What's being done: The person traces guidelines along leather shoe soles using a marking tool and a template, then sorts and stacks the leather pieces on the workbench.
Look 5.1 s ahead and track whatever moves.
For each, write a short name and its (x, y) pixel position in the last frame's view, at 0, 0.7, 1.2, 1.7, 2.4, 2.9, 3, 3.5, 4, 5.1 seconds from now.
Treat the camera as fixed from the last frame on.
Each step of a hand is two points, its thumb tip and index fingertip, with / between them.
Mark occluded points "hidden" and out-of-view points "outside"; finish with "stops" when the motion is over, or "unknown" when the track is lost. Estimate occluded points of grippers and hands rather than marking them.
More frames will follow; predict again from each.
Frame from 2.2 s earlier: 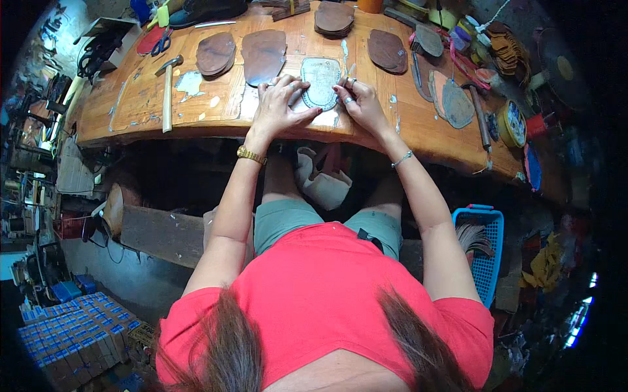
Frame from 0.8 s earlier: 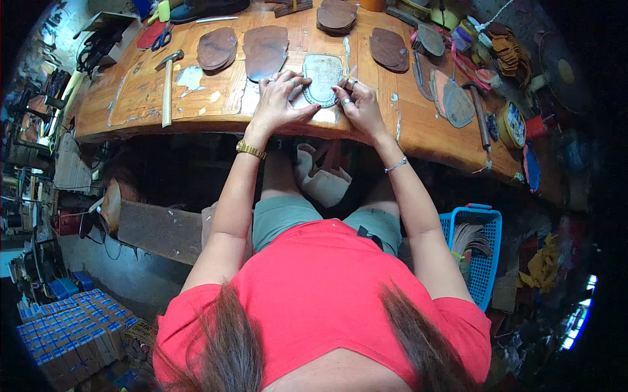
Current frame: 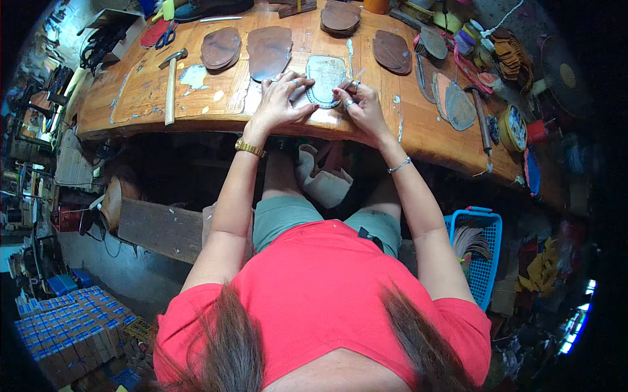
pale grey perforated template: (325, 79) (325, 79) (324, 77) (325, 75) (325, 71) (324, 73) (325, 72) (325, 68) (320, 83) (328, 66)
thin marking pen: (350, 82) (338, 89) (329, 90) (326, 83) (316, 82) (321, 72) (322, 72) (311, 77) (320, 67) (308, 72)
left hand: (315, 109)/(312, 84) (313, 109)/(311, 84) (310, 108)/(311, 84) (312, 110)/(310, 84) (315, 106)/(307, 70) (317, 108)/(304, 79) (317, 109)/(305, 85) (316, 107)/(302, 86) (319, 108)/(307, 82) (316, 102)/(302, 88)
right hand: (336, 91)/(336, 95) (329, 94)/(328, 96) (323, 94)/(322, 96) (318, 87)/(317, 87) (312, 85)/(315, 85) (313, 78)/(312, 79) (313, 76)/(312, 78) (306, 80)/(309, 79) (311, 72)/(313, 73) (304, 75)/(307, 75)

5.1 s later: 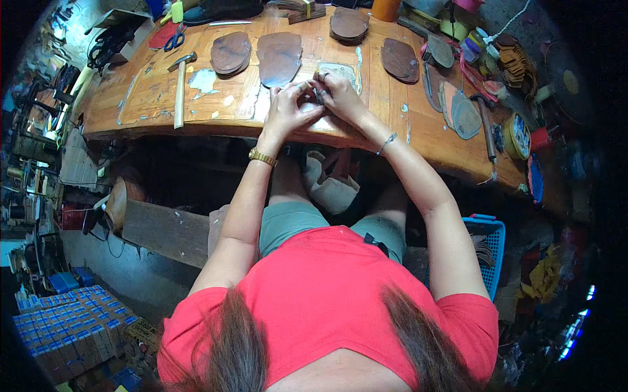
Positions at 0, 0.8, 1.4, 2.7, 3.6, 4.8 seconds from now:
pale grey perforated template: (338, 73) (325, 96) (328, 96) (330, 93) (336, 89) (334, 89)
thin marking pen: (318, 79) (323, 69) (331, 58) (331, 58) (357, 53) (357, 58)
right hand: (314, 82)/(317, 83) (317, 70)/(319, 73) (319, 68)/(320, 71) (322, 65)/(319, 67) (353, 51)/(347, 51) (340, 67)/(348, 59)

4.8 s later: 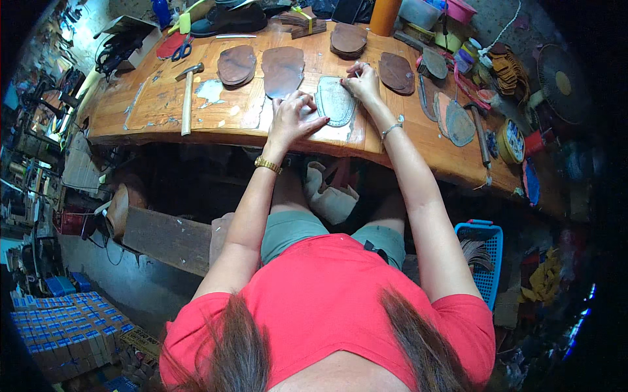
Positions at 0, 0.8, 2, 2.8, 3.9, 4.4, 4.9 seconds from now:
pale grey perforated template: (336, 101) (402, 113) stops
thin marking pen: (357, 72) (425, 91) (424, 90) (423, 89) (423, 90) (423, 88) (419, 85)
brown leather piece with dark marks: hidden (335, 102) (335, 102) (332, 90) (351, 42) stops
left hand: (327, 121)/(313, 110) (297, 98)/(304, 86) (325, 97)/(321, 80) (337, 72)/(339, 53) (359, 26)/(352, 15) (274, 55)/(269, 48) (282, 77)/(262, 62)
right hand: (341, 80)/(349, 73) (416, 91)/(423, 86) (418, 92)/(421, 92) (414, 93)/(417, 92) (414, 95)/(416, 94) (413, 92)/(417, 91) (399, 90)/(412, 94)

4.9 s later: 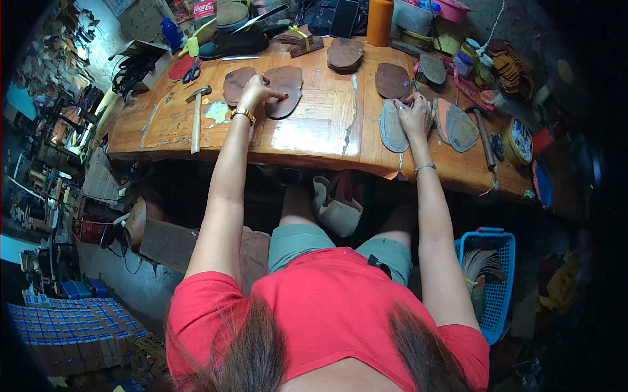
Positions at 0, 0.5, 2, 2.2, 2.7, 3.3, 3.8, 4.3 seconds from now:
pale grey perforated template: (394, 126) (398, 126) (326, 121) stops
thin marking pen: (416, 92) (420, 94) (362, 121) (362, 122) (363, 123) (363, 123) (362, 123) (367, 118)
brown leather piece: (284, 93) (296, 99) hidden hidden hidden hidden hidden hidden
left hand: (284, 96)/(265, 82) (298, 87)/(283, 71) (322, 147)/(308, 96) (321, 148)/(309, 101) (323, 147)/(311, 104) (320, 147)/(315, 121) (321, 148)/(315, 123) (321, 148)/(320, 121)
right hand: (397, 100)/(410, 102) (406, 100)/(415, 101) (346, 134)/(354, 119) (345, 134)/(353, 118) (346, 135)/(354, 119) (345, 135)/(353, 119) (345, 135)/(353, 118) (355, 122)/(355, 112)

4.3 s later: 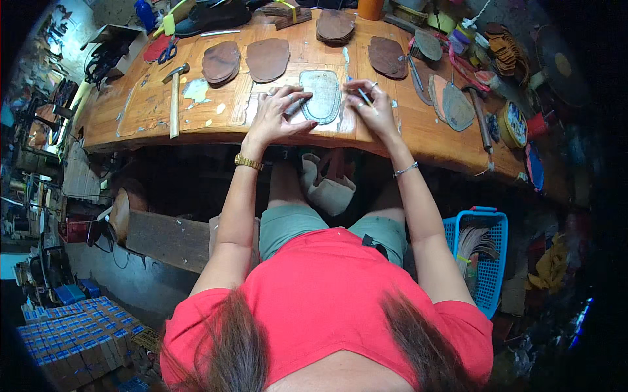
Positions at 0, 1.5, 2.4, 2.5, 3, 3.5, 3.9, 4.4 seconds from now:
thin marking pen: (360, 92) (344, 76) (341, 83) (345, 77) (345, 79) (343, 79) (341, 84) (344, 84)
right hand: (348, 97)/(348, 86) (339, 76)/(338, 78) (336, 83)/(335, 84) (336, 83)/(335, 84) (339, 81)/(338, 85) (337, 82)/(335, 88) stops

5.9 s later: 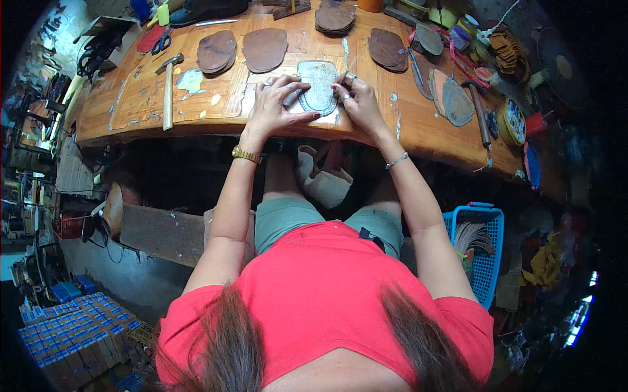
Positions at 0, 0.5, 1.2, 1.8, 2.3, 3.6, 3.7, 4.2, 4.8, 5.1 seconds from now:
thin marking pen: (343, 77) (337, 83) (346, 81) (345, 81) (335, 88) (329, 92) (325, 94) (325, 88) (322, 86) (316, 90)
right hand: (336, 87)/(336, 87) (333, 90)/(335, 88) (335, 92)/(334, 93) (334, 95)/(333, 95) (330, 97)/(330, 97) (325, 102)/(323, 99) (323, 102)/(321, 98) (320, 100)/(319, 99) (316, 99)/(315, 97) (314, 98)/(313, 96)

